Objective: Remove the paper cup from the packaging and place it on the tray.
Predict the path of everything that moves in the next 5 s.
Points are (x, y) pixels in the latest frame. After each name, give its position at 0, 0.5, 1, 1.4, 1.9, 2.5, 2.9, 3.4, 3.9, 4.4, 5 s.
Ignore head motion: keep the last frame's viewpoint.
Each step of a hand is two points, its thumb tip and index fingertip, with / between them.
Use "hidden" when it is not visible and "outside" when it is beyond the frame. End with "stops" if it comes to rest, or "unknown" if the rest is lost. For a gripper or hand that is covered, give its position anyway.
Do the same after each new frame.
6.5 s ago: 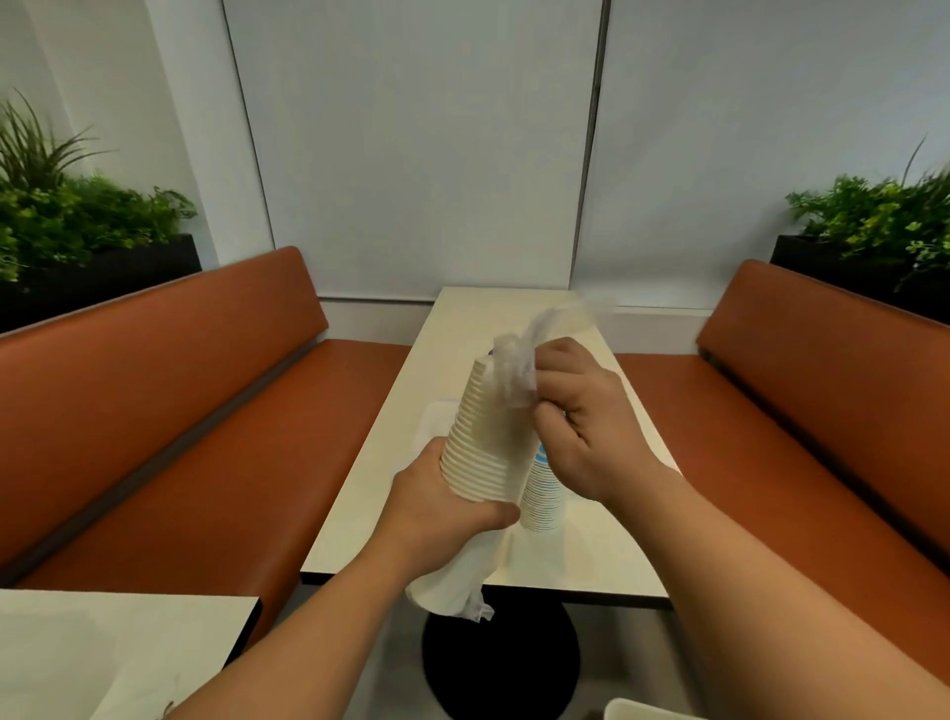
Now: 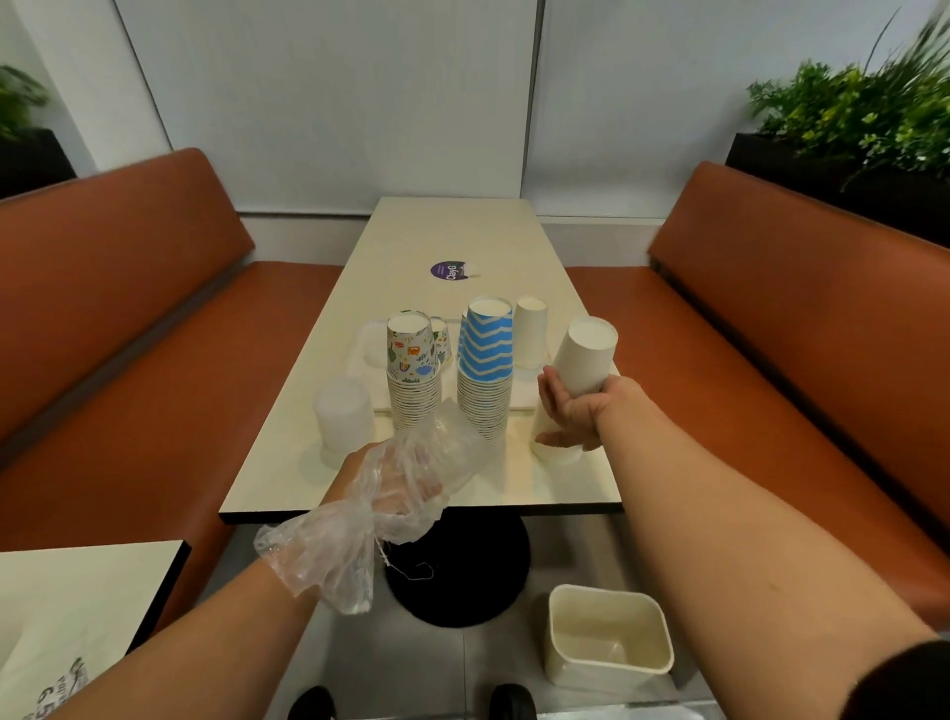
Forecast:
clear plastic cup sleeve: hidden hidden (314, 489) (371, 399) (380, 412) (354, 375) (116, 410) outside outside outside outside

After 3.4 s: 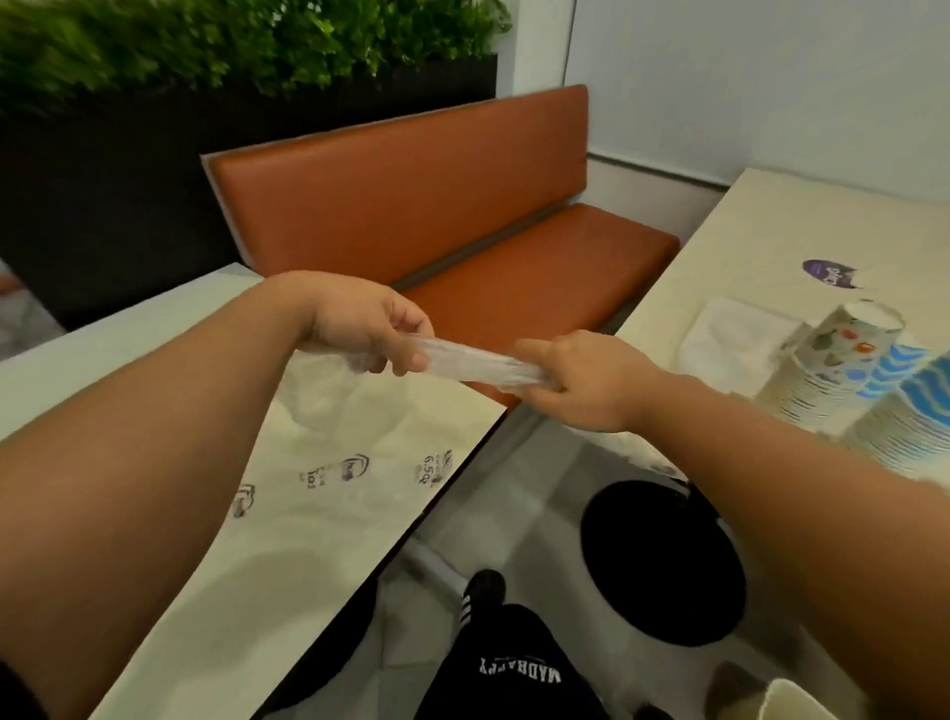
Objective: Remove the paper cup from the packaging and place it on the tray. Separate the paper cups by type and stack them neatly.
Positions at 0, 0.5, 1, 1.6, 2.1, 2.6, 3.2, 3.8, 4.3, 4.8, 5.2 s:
clear plastic cup sleeve: (475, 364) (261, 426) (276, 435) (280, 433) (268, 429) (274, 448) (274, 448) (274, 448) hidden hidden hidden
left hand: (429, 371)/(423, 370) (263, 445)/(257, 455) (320, 487)/(315, 484) (293, 486)/(294, 455) (306, 482)/(294, 456) (312, 487)/(302, 467) (307, 473)/(301, 454) (488, 400)/(481, 378) (837, 423)/(809, 402) outside outside
right hand: (512, 378)/(507, 368) (415, 422)/(392, 411) (385, 481)/(368, 443) (380, 519)/(366, 471) (361, 512)/(347, 454) (367, 498)/(359, 443) (377, 504)/(370, 450) (518, 447)/(516, 415) (850, 519)/(851, 489) outside outside

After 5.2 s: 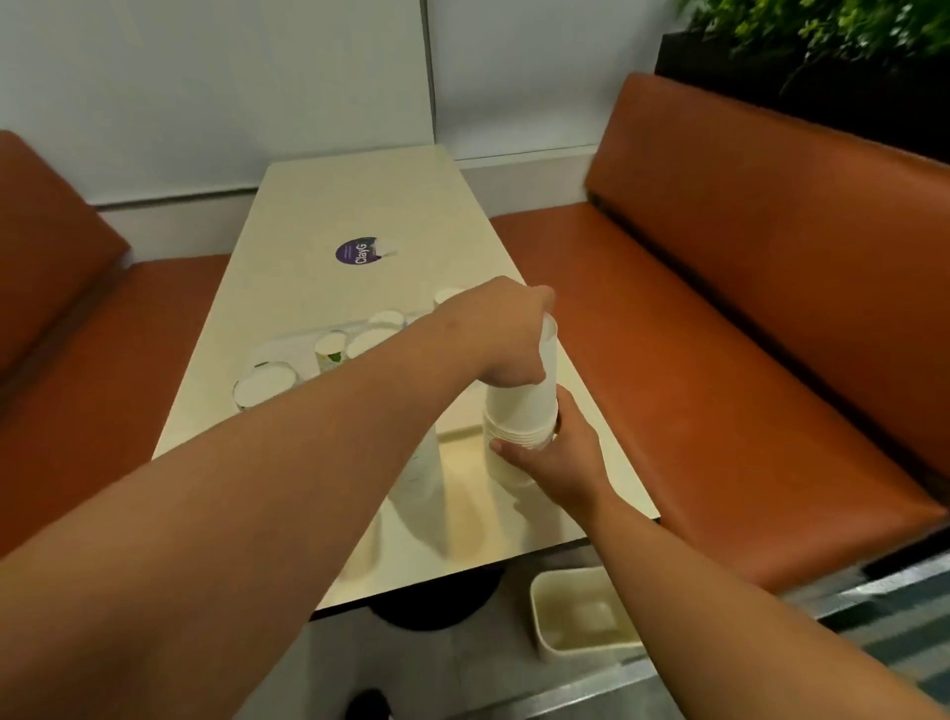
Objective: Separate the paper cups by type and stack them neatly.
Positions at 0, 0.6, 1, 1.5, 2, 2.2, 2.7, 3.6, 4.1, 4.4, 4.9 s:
stack of white paper cups: (520, 416) (555, 360) (550, 347) (544, 347) (538, 366) (539, 349) (538, 348) (511, 283) (519, 318) (523, 325) (505, 299)
white paper cup: (525, 383) (576, 237) (455, 251) (455, 313) (455, 313) (455, 313) hidden hidden hidden hidden hidden
white paper cup: hidden (557, 344) (556, 317) (550, 318) (544, 276) (513, 213) (453, 307) (453, 307) (453, 307) hidden hidden
white paper cup: hidden hidden hidden hidden hidden (540, 322) (541, 310) (494, 195) (439, 173) (449, 241) (447, 289)
white paper cup: hidden hidden hidden hidden hidden hidden hidden hidden (511, 280) (516, 282) (489, 235)
left hand: (544, 359)/(546, 305) (589, 188)/(578, 162) (467, 233)/(463, 201) (550, 261)/(552, 224) (562, 260)/(568, 208) (517, 183)/(506, 152) (477, 265)/(455, 221) (517, 199)/(493, 179) (471, 166)/(430, 156) (478, 255)/(440, 219) (486, 184)/(476, 182)
right hand: (494, 442)/(531, 388) (533, 369)/(559, 333) (521, 370)/(556, 324) (515, 363)/(551, 321) (511, 372)/(542, 333) (507, 369)/(544, 326) (506, 365)/(540, 320) (485, 278)/(519, 244) (499, 322)/(533, 297) (504, 323)/(528, 317) (477, 296)/(503, 283)

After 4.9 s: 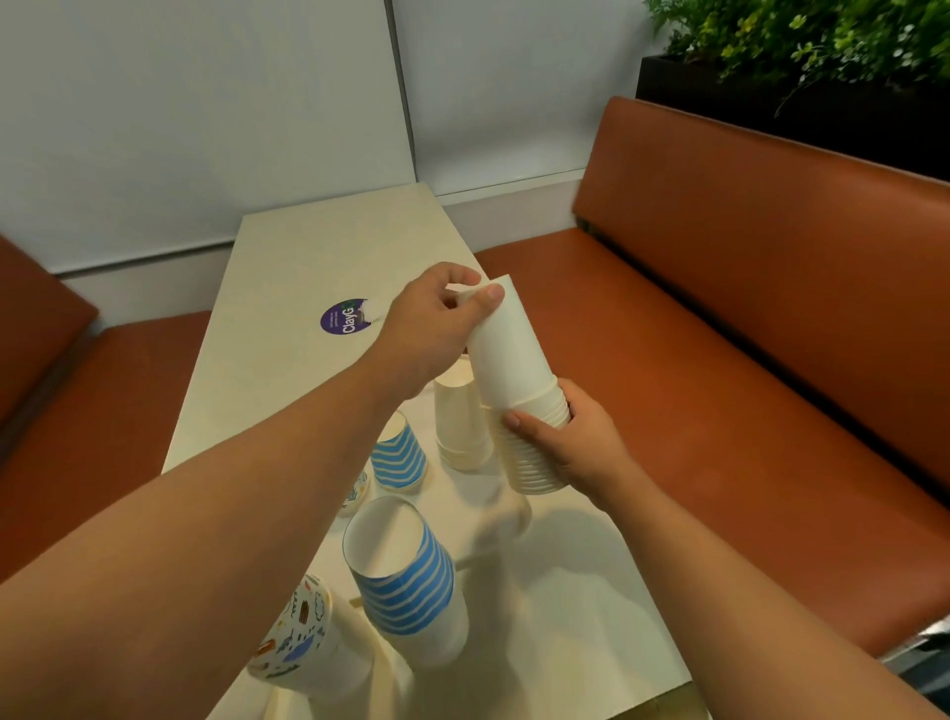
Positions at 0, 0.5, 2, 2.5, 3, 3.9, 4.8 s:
stack of white paper cups: (524, 401) (553, 429) (532, 401) (522, 404) (542, 399) (531, 404) (521, 399)
white paper cup: (505, 341) (454, 336) hidden hidden hidden hidden hidden
white paper cup: hidden hidden (526, 357) (480, 300) (449, 351) (457, 392) hidden
white paper cup: hidden hidden hidden (516, 383) (536, 362) (430, 278) (454, 400)
white paper cup: hidden hidden hidden hidden hidden (526, 374) (478, 305)
left hand: (499, 286)/(485, 282) (458, 290)/(441, 286) (469, 306)/(450, 292) (477, 256)/(460, 241) (460, 331)/(435, 303) (441, 246)/(410, 220) (474, 261)/(455, 251)
right hand: (497, 417)/(523, 387) (540, 439)/(557, 421) (519, 422)/(534, 403) (495, 413)/(518, 384) (528, 417)/(546, 404) (515, 429)/(540, 408) (488, 411)/(517, 366)

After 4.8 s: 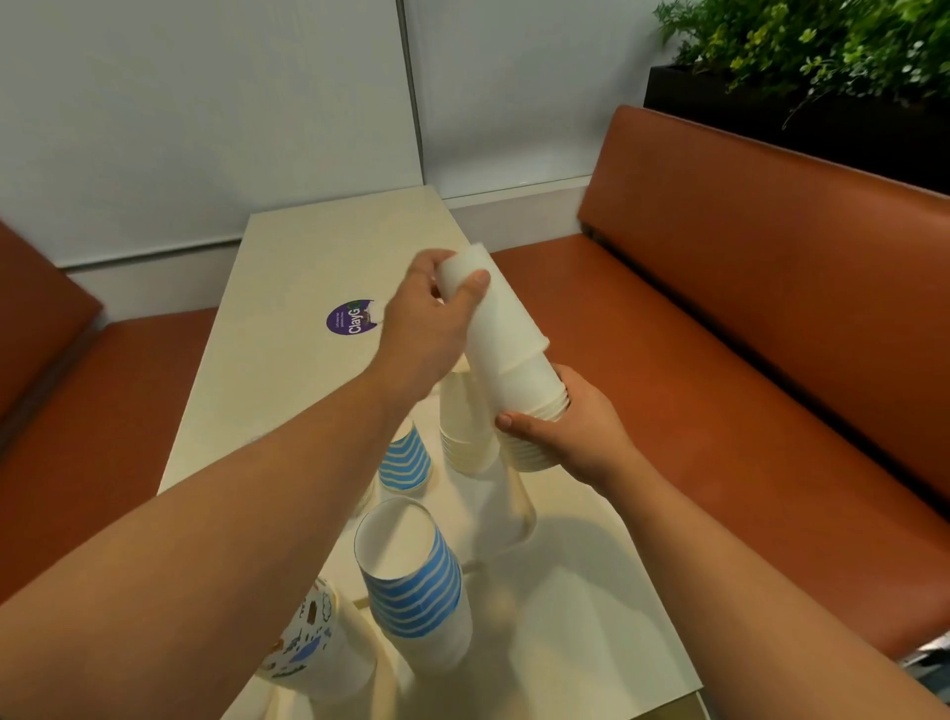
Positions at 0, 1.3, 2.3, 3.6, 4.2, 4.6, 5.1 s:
stack of white paper cups: (530, 404) (510, 386) (530, 362) (534, 395) (536, 359) (526, 380) (554, 378)
white paper cup: (491, 309) (461, 413) hidden hidden hidden hidden hidden
white paper cup: hidden (476, 315) (466, 381) hidden hidden hidden hidden
white paper cup: hidden hidden hidden (488, 307) (463, 379) stops
white paper cup: hidden hidden hidden hidden (530, 336) (469, 267) (458, 288)
left hand: (489, 266)/(470, 254) (503, 305)/(472, 296) (494, 270)/(450, 248) (496, 243)/(459, 239) (480, 281)/(430, 247) (459, 215)/(436, 199) (453, 260)/(427, 228)
right hand: (497, 415)/(526, 371) (479, 397)/(515, 344) (529, 398)/(540, 366) (504, 419)/(533, 362) (522, 401)/(556, 360) (512, 410)/(536, 368) (535, 410)/(569, 384)

